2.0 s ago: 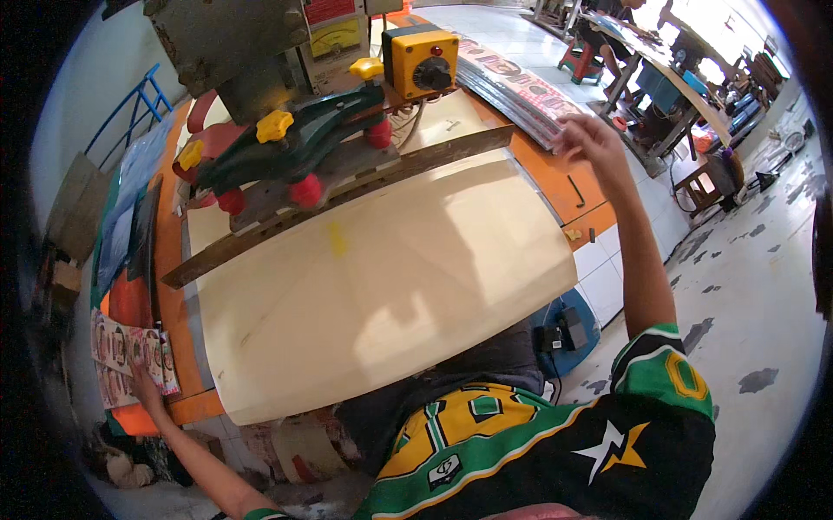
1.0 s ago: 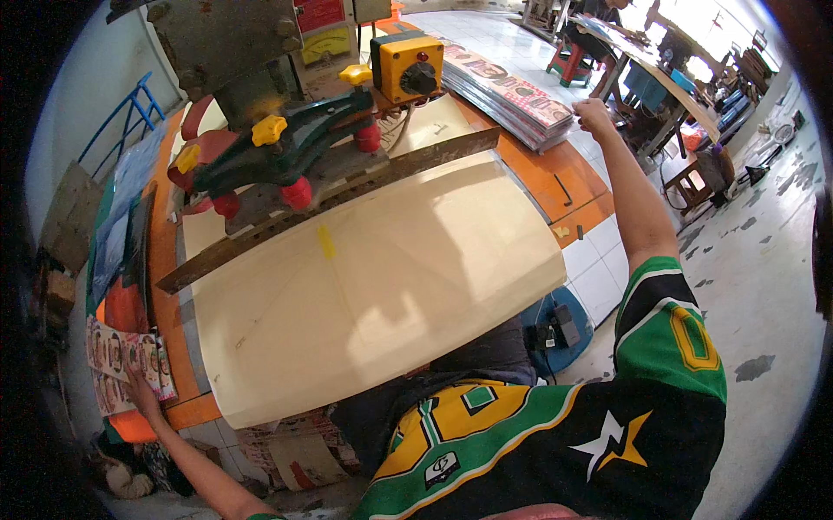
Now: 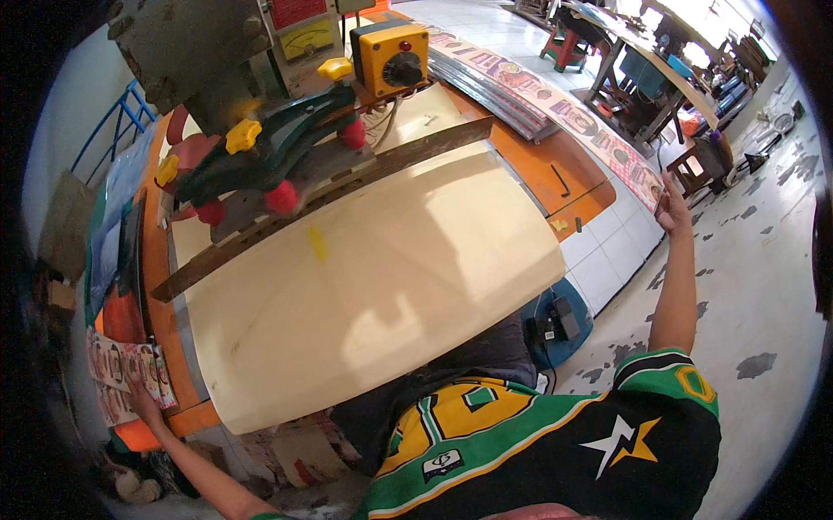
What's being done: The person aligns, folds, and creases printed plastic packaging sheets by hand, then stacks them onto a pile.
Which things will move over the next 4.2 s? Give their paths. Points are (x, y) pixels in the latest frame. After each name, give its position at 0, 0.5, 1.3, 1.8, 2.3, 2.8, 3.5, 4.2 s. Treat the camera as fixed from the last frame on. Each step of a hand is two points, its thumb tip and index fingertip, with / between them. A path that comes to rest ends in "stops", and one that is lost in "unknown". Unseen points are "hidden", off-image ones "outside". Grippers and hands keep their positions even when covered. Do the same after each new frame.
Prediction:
long pink printed plastic packaging sheet: (573, 117) (603, 119) (517, 278) (366, 270) (340, 275) (345, 287) (344, 288) (334, 265)
left hand: (132, 378)/(122, 369) (120, 383)/(107, 376) (232, 413)/(253, 338) (180, 326)/(185, 297) (166, 329)/(175, 322) (172, 326)/(185, 328) (169, 322)/(178, 323) (164, 353)/(167, 350)
right hand: (661, 174)/(654, 174) (686, 177)/(678, 166) (682, 181)/(668, 166) (536, 155)/(520, 169) (476, 158)/(455, 163) (470, 163)/(462, 170) (480, 167)/(457, 177) (504, 167)/(495, 170)

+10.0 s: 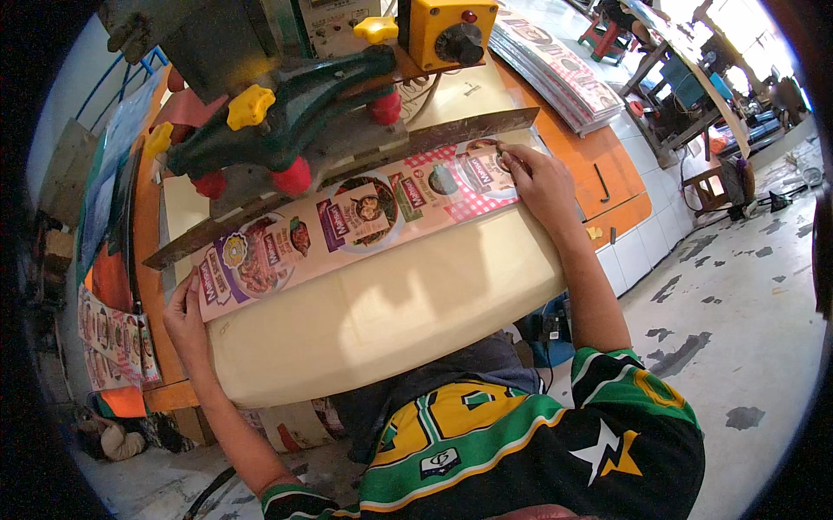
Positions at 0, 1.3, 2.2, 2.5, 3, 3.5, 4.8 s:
left hand: (193, 281)/(195, 271) (202, 300)/(201, 286) stops
right hand: (506, 158)/(505, 151) (519, 172)/(510, 157) stops

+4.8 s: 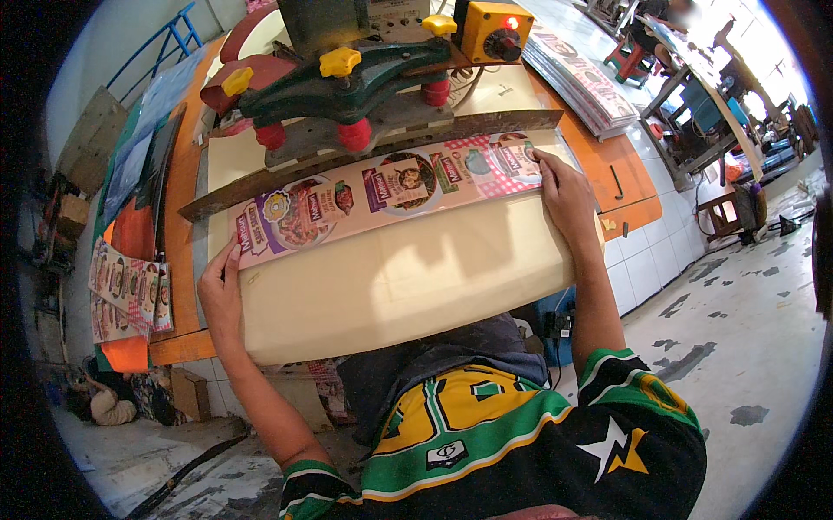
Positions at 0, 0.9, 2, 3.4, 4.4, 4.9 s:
left hand: (234, 250)/(233, 238) (235, 250)/(232, 237) (235, 249)/(233, 238) (231, 232)/(230, 220) stops

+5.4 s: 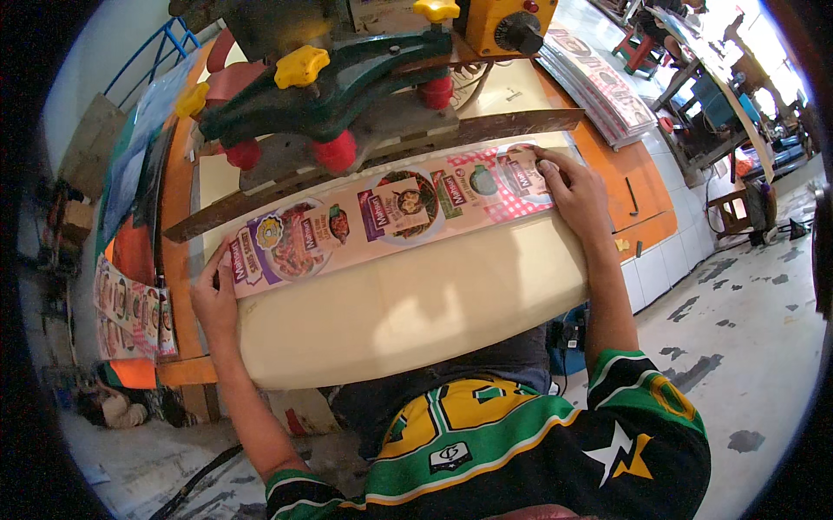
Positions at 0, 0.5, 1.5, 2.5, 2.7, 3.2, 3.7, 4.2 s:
left hand: (226, 255)/(226, 238) (226, 258)/(227, 240) (225, 259)/(227, 240) (214, 258)/(217, 246) (214, 259)/(215, 246) (212, 260)/(213, 247) (212, 259)/(212, 247) (218, 259)/(220, 249)

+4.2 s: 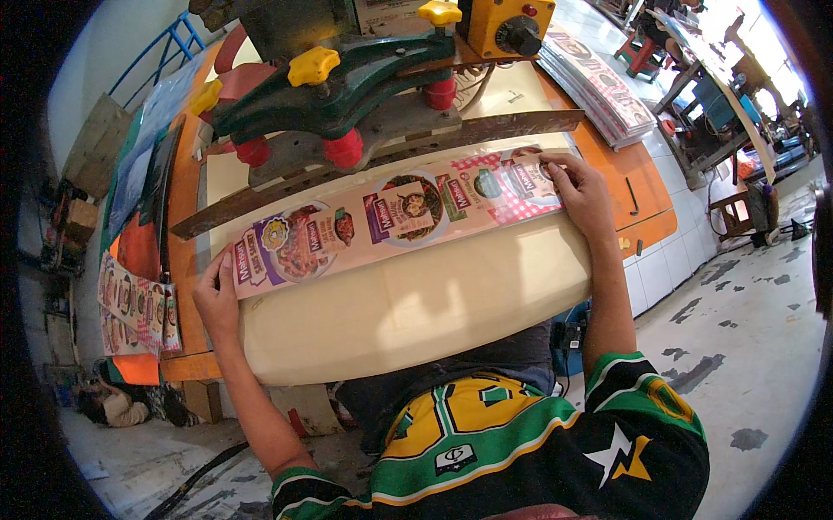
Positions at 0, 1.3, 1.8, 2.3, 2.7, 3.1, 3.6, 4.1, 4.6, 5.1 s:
left hand: (226, 256)/(228, 246) (203, 258)/(196, 243) (213, 264)/(221, 268) (214, 269)/(215, 274) (210, 267)/(211, 271) (207, 266)/(209, 272) (197, 271)/(199, 270) (198, 268)/(199, 266) (197, 267)/(204, 268) (196, 266)/(208, 276)
right hand: (553, 166)/(547, 160) (574, 175)/(583, 131) (601, 180)/(601, 127) (606, 169)/(589, 141) (601, 167)/(583, 153) (598, 167)/(582, 159) (593, 170)/(580, 161) (589, 169)/(577, 157) (580, 168)/(570, 161) (580, 167)/(568, 161)

